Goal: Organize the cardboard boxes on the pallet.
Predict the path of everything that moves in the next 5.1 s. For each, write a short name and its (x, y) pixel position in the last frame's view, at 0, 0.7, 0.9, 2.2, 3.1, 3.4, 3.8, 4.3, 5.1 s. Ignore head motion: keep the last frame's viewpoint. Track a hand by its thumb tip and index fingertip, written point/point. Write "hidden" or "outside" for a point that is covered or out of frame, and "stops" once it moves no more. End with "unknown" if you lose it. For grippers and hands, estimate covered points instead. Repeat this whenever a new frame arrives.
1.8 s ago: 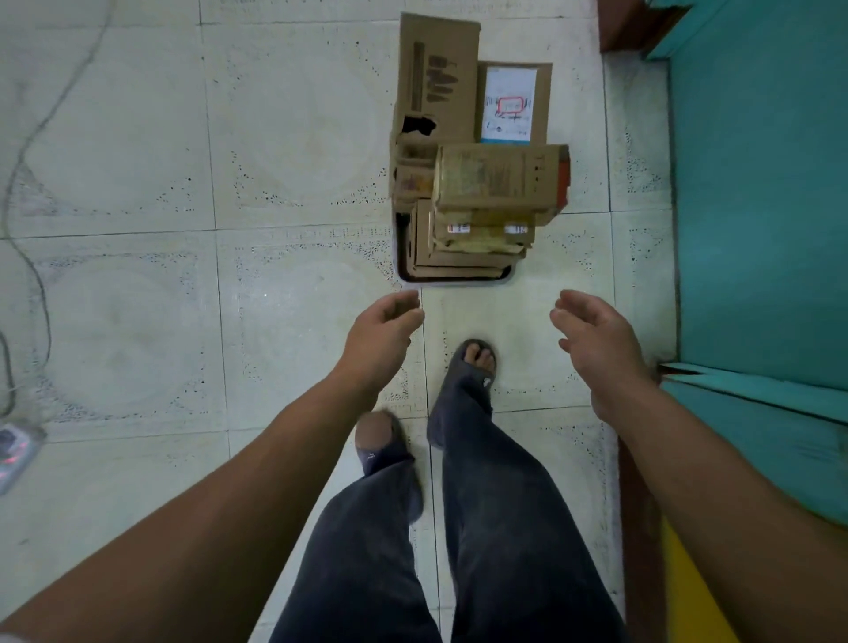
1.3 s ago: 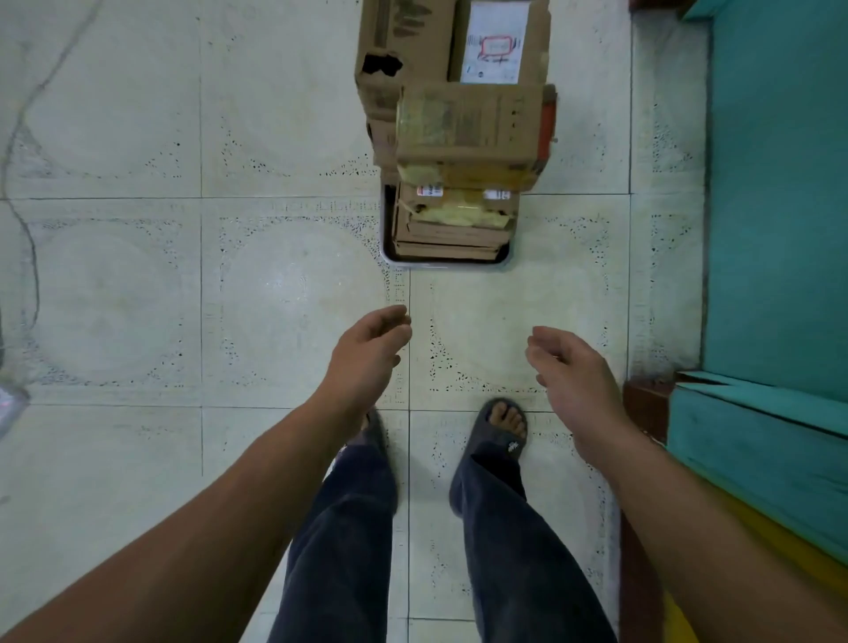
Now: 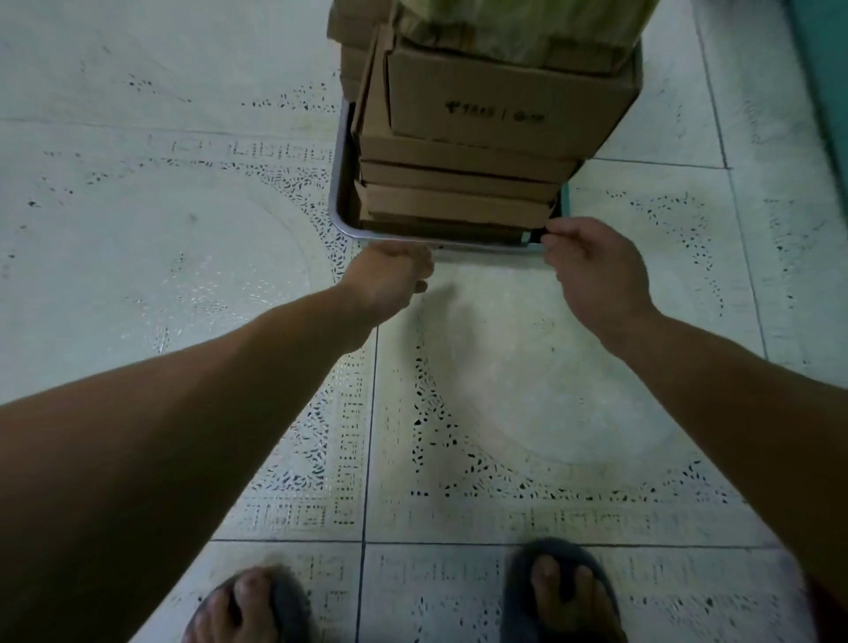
left hand: (427, 267)/(439, 265) (374, 213)/(336, 183) (387, 203)/(358, 157) (403, 198)/(383, 170) (408, 194)/(387, 154) (397, 180)/(386, 150) (389, 176)/(383, 156) (398, 167)/(391, 123) (415, 156)/(409, 67)
right hand: (552, 237)/(542, 226) (533, 222)/(555, 197) (517, 218)/(535, 199) (511, 215)/(530, 196) (504, 216)/(534, 190) (519, 192)/(548, 176) (521, 187)/(546, 184) (523, 180)/(558, 166) (533, 168)/(574, 143)

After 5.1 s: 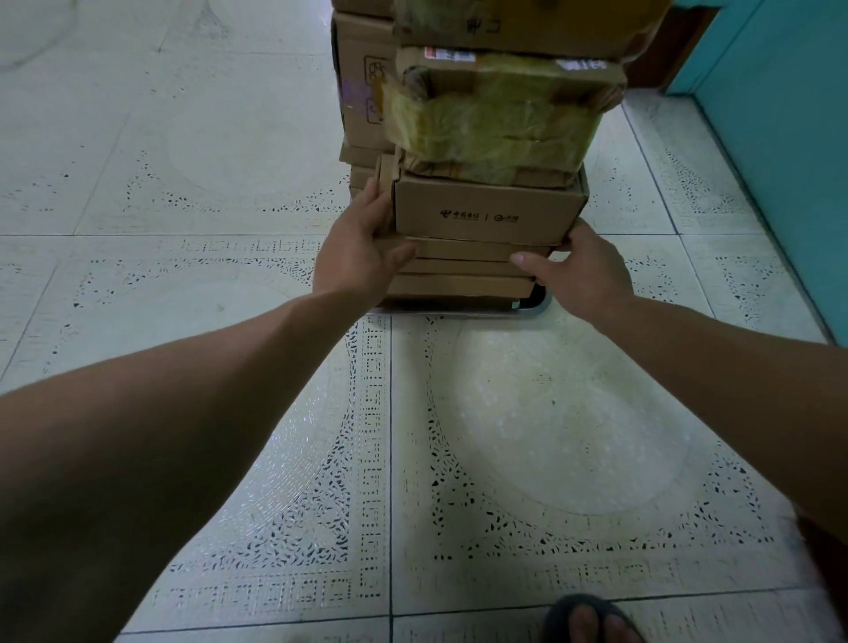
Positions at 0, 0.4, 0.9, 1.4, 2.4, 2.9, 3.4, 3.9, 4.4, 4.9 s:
cardboard box with yellow tape and red corner: (530, 26) (530, 26) (530, 26) (530, 26) outside outside outside outside outside outside
small box wrapped in yellow tape: (501, 115) (501, 115) (501, 115) (488, 128) (492, 115) (492, 123) (488, 130) stops
left hand: (417, 249)/(408, 185) (410, 235)/(406, 207) (436, 194)/(398, 133) (424, 181)/(419, 144) (456, 84)/outside (431, 67)/outside (427, 58)/outside (428, 62)/(381, 16) (346, 138)/(380, 140) (377, 231)/(417, 194)
right hand: (513, 251)/(544, 229) (516, 240)/(539, 223) (515, 208)/(565, 167) (525, 194)/(543, 168) (544, 79)/(632, 5) (548, 78)/(605, 18) (554, 73)/(606, 29) (563, 68)/(625, 31) (594, 178)/(639, 105) (555, 234)/(541, 195)

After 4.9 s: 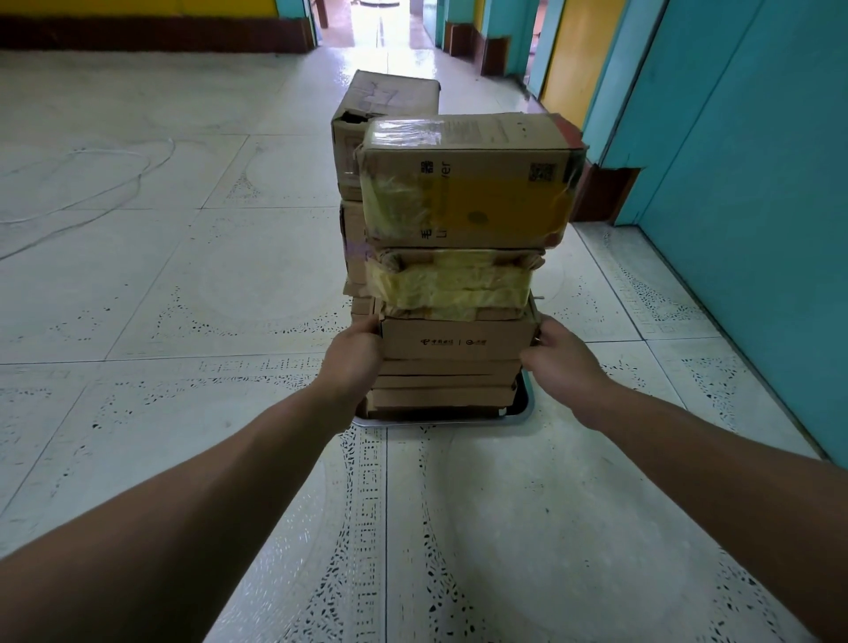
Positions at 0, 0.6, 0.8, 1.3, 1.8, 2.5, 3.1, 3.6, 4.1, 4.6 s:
left hand: (373, 356)/(406, 324) (370, 359)/(393, 319) (363, 377)/(377, 330) (180, 118)/(212, 119) unknown
right hand: (522, 353)/(507, 322) (527, 359)/(520, 326) (531, 381)/(528, 349) (689, 216)/(646, 193) unknown

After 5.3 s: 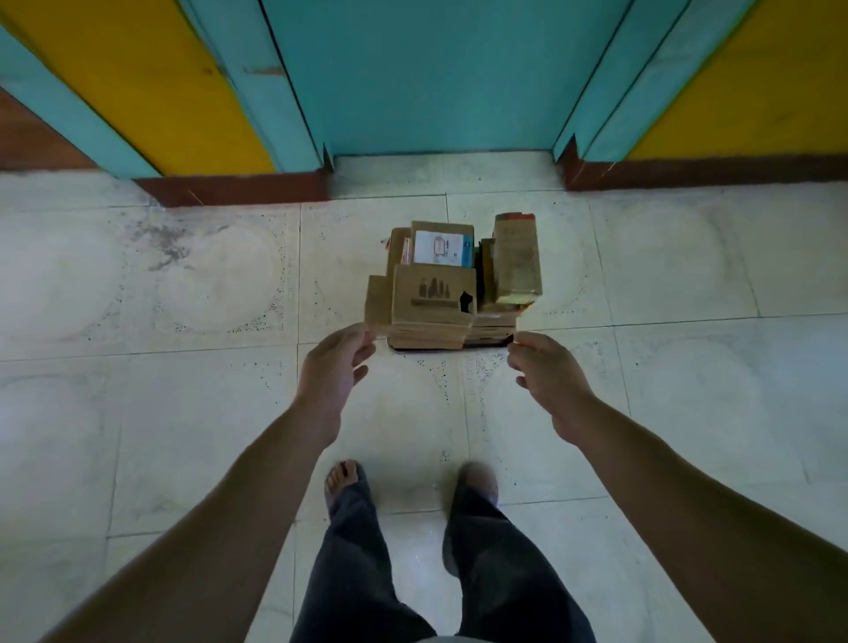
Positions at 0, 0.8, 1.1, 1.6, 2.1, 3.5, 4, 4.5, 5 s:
left hand: (362, 326)/(374, 326) (393, 368)/(392, 363) (395, 355)/(380, 338) (406, 346)/(394, 331) (408, 345)/(397, 336) (408, 344)/(397, 330) (410, 346)/(398, 331) (409, 341)/(399, 332) (403, 340)/(383, 321)
right hand: (514, 354)/(496, 347) (456, 374)/(461, 360) (455, 358)/(459, 350) (453, 350)/(455, 342) (452, 347)/(456, 340) (450, 348)/(461, 341) (453, 344)/(461, 341) (455, 341)/(462, 344) (455, 338)/(469, 331)

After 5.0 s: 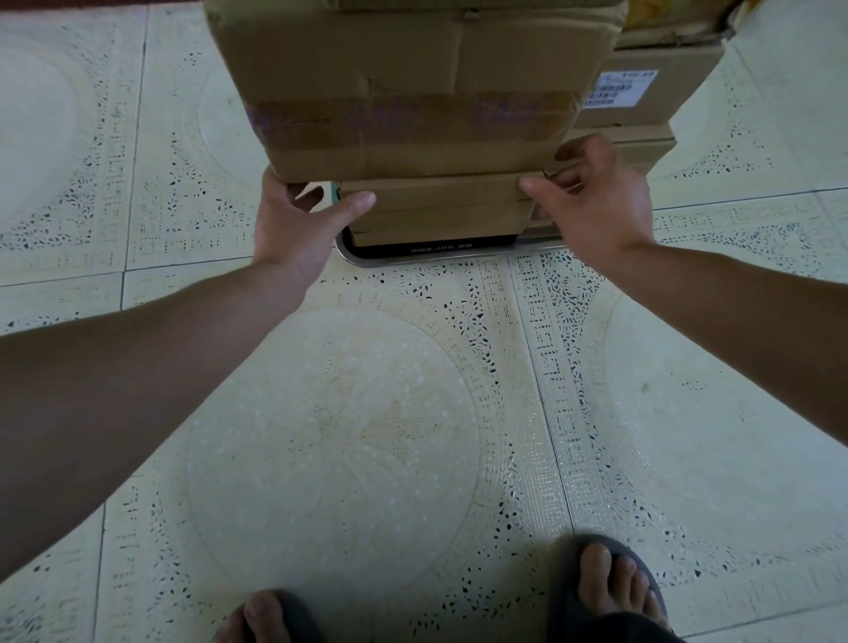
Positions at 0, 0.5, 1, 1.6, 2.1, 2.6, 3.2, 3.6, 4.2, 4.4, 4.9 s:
left hand: (372, 196)/(312, 158) (359, 188)/(287, 145) (359, 184)/(290, 146) (340, 18)/outside outside outside (356, 2)/outside outside unknown
right hand: (522, 173)/(555, 160) (514, 174)/(554, 159) (518, 175)/(557, 164) (588, 25)/outside outside outside/(598, 1) (610, 23)/outside outside unknown

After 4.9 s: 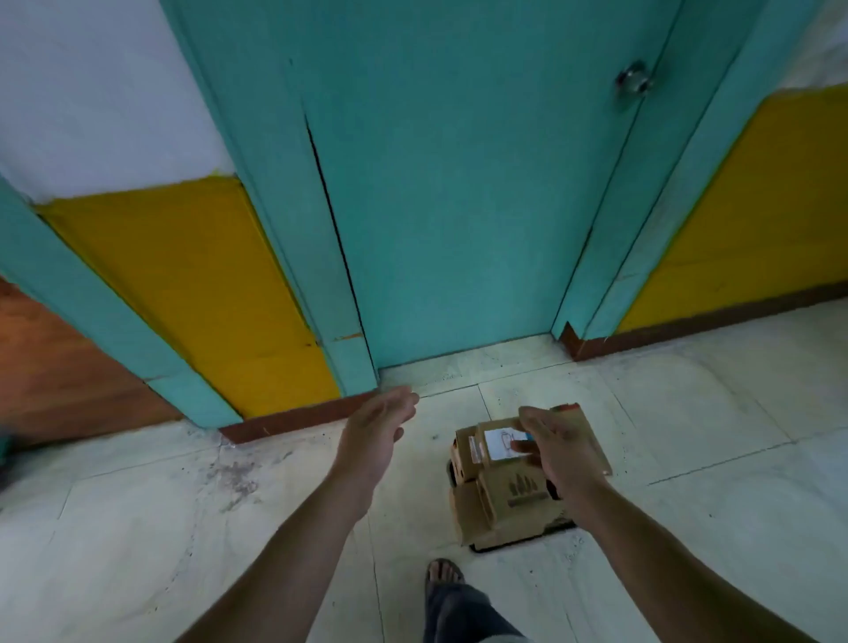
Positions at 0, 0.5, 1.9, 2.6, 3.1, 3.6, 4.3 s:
left hand: (413, 393)/(417, 383) (390, 285)/(399, 284) (389, 365)/(395, 369) (410, 452)/(417, 453) (443, 460)/(453, 445) (450, 465)/(462, 453) (453, 467)/(464, 455)
right hand: (523, 415)/(515, 421) (479, 346)/(471, 347) (417, 426)/(416, 429) (417, 479)/(419, 481) (440, 488)/(452, 493) (445, 495)/(456, 494) (445, 495)/(463, 500)

